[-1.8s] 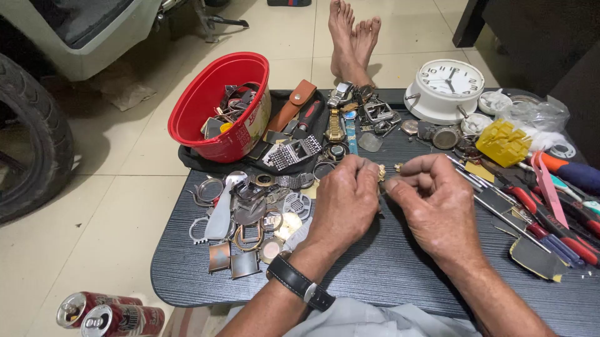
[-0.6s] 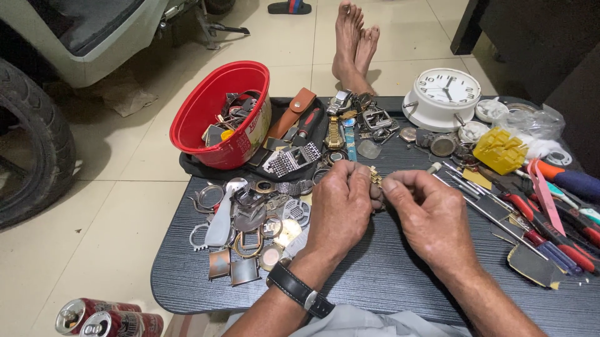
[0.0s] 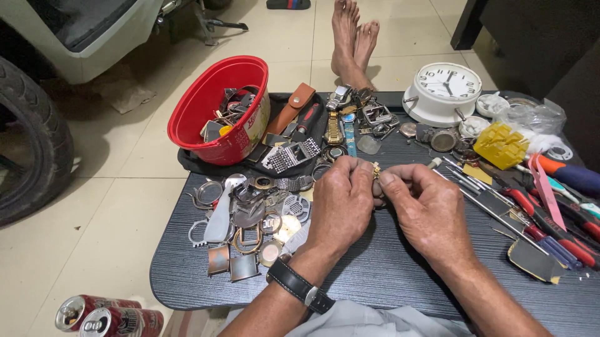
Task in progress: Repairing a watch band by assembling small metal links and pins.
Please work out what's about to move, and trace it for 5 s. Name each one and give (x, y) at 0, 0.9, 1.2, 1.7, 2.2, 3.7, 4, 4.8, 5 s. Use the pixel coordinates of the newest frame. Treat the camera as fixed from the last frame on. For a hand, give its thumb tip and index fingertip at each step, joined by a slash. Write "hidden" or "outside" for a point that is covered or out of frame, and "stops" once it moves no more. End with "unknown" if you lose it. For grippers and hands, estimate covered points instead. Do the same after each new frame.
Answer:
gold watch with blue dial and link band: (376, 173) (382, 176) (380, 178) (376, 189) (378, 188) (373, 192) (373, 191) (380, 175) (382, 185)
small metal watchmaker's hammer: (470, 187) (470, 187) (470, 187) (470, 187) (441, 174) (407, 185) (412, 181) (437, 166) (472, 179)
left hand: (364, 167)/(373, 177) (368, 173)/(378, 186) (368, 174)/(379, 187) (382, 193)/(391, 188) (386, 191)/(380, 194) (382, 196)/(378, 191) (384, 196)/(378, 193) (383, 181)/(375, 184) (392, 192)/(380, 166)
right hand: (386, 179)/(384, 179) (380, 187)/(384, 183) (389, 186)/(388, 178) (396, 180)/(393, 171) (446, 182)/(461, 186) (421, 195)/(420, 194) (426, 190)/(427, 191) (440, 175)/(442, 173) (415, 182)/(410, 179)

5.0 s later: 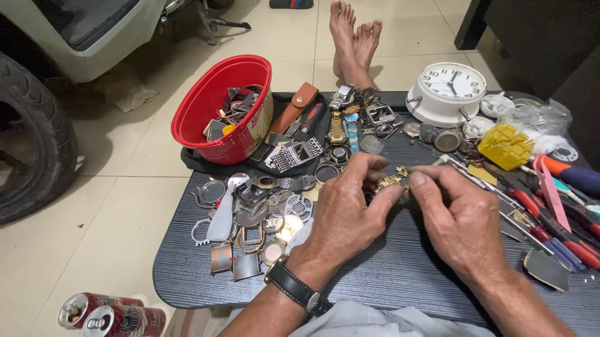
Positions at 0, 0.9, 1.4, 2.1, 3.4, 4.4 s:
gold watch with blue dial and link band: (384, 185) (389, 193) (391, 192) (400, 196) (386, 206) (396, 198)
left hand: (394, 192)/(383, 166) (391, 201)/(385, 163) (392, 200)/(391, 170) (385, 202)/(386, 200) (389, 212)/(380, 199) (398, 203)/(388, 201)
right hand: (418, 183)/(412, 179) (412, 189)/(412, 178) (411, 188)/(413, 175) (421, 182)/(425, 179) (410, 205)/(417, 210) (440, 189)/(441, 187)

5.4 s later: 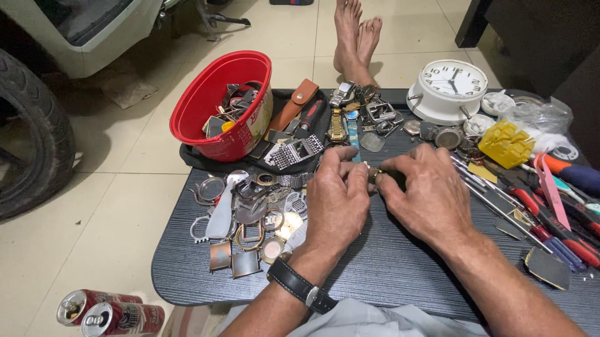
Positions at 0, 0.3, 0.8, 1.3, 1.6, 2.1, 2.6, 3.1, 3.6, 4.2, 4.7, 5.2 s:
gold watch with blue dial and link band: (372, 175) (369, 177) (362, 186) (357, 176) (355, 174) (360, 175) (389, 205) (387, 214) (391, 216) (393, 217) (384, 221) (386, 223)
left hand: (361, 170)/(357, 154) (360, 167)/(361, 158) (344, 163)/(341, 144) (340, 156)/(340, 139) (337, 158)/(334, 141) (342, 155)/(334, 142) (390, 177)/(394, 167) (384, 182)/(376, 155) (389, 182)/(389, 191) (391, 190)/(390, 196) (381, 180)/(380, 195) (389, 187)/(387, 194)
right hand: (382, 179)/(388, 173) (390, 181)/(393, 178) (407, 171)/(401, 166) (379, 211)/(372, 184) (391, 205)/(381, 199) (399, 201)/(386, 194) (425, 171)/(423, 163) (402, 188)/(402, 177) (412, 181)/(407, 169) (406, 189)/(400, 181) (450, 182)/(444, 169) (404, 194)/(397, 179)

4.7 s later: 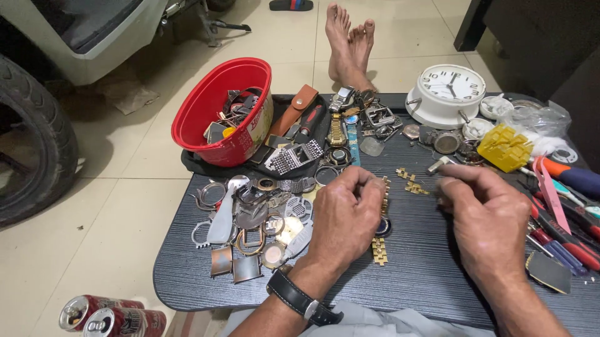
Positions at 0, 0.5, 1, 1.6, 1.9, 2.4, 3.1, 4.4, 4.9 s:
left hand: (379, 184)/(379, 199) (387, 191)/(386, 198) (366, 181)/(366, 187) (361, 179)/(366, 184) (363, 179)/(367, 183) (373, 181)/(373, 191) (373, 179)/(375, 183) stops
right hand: (448, 186)/(442, 173) (402, 198)/(396, 183) (420, 174)/(419, 168) (382, 173)/(383, 171) (385, 172)/(394, 173) (404, 193)/(389, 181) (399, 182)/(403, 176) stops

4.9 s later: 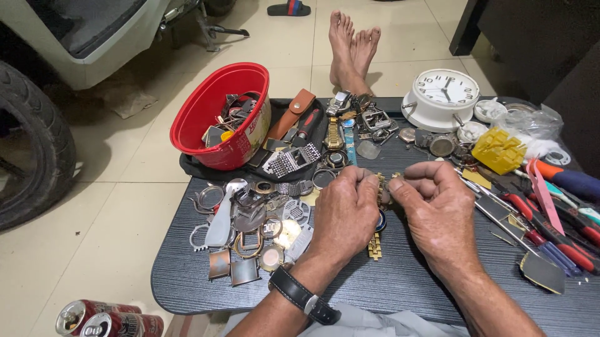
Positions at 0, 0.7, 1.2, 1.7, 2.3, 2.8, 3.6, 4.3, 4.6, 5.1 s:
left hand: (372, 181)/(372, 188) (373, 181)/(374, 188) (372, 181)/(373, 189) (373, 181)/(375, 191) (374, 182)/(380, 189) (371, 185)/(378, 190) (367, 181)/(376, 187) (366, 180)/(376, 187) (373, 183)/(382, 193) (375, 185)/(382, 198)
right hand: (396, 188)/(404, 178) (397, 187)/(406, 179) (397, 186)/(406, 179) (397, 186)/(406, 179) (393, 188)/(383, 175) (395, 190)/(385, 178) (398, 187)/(411, 169) (392, 184)/(402, 173) (391, 189)/(397, 175) (392, 189)/(392, 177)

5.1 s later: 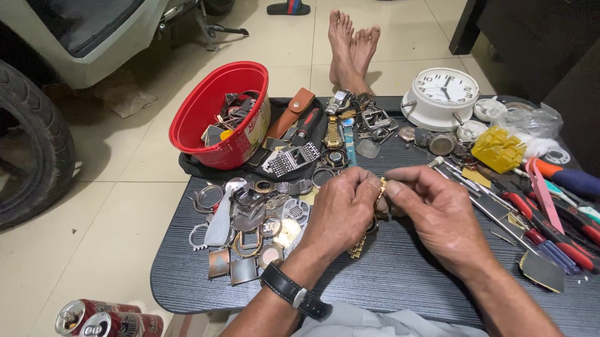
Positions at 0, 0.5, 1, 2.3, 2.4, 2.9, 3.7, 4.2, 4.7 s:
gold watch with blue dial and link band: (372, 221) (382, 204) (378, 190) (380, 198) (381, 198) (374, 183) (375, 173) (374, 182) (385, 178)
small metal watchmaker's hammer: (470, 189) (470, 189) (443, 171) (412, 191) (424, 183) (442, 175) (475, 188) stops
left hand: (373, 184)/(380, 197) (376, 186)/(382, 198) (381, 192)/(375, 194) (381, 202)/(375, 205) (379, 201)/(375, 205) (375, 186)/(367, 189) (367, 177)/(370, 160) (384, 194)/(385, 169) (375, 182)/(373, 169)
right hand: (391, 188)/(391, 176) (391, 194)/(382, 182) (443, 180)/(455, 177) (429, 202)/(431, 204) (442, 193)/(443, 193) (456, 178)/(461, 175) (383, 181)/(387, 177) (396, 179)/(394, 166) (394, 178)/(396, 166)

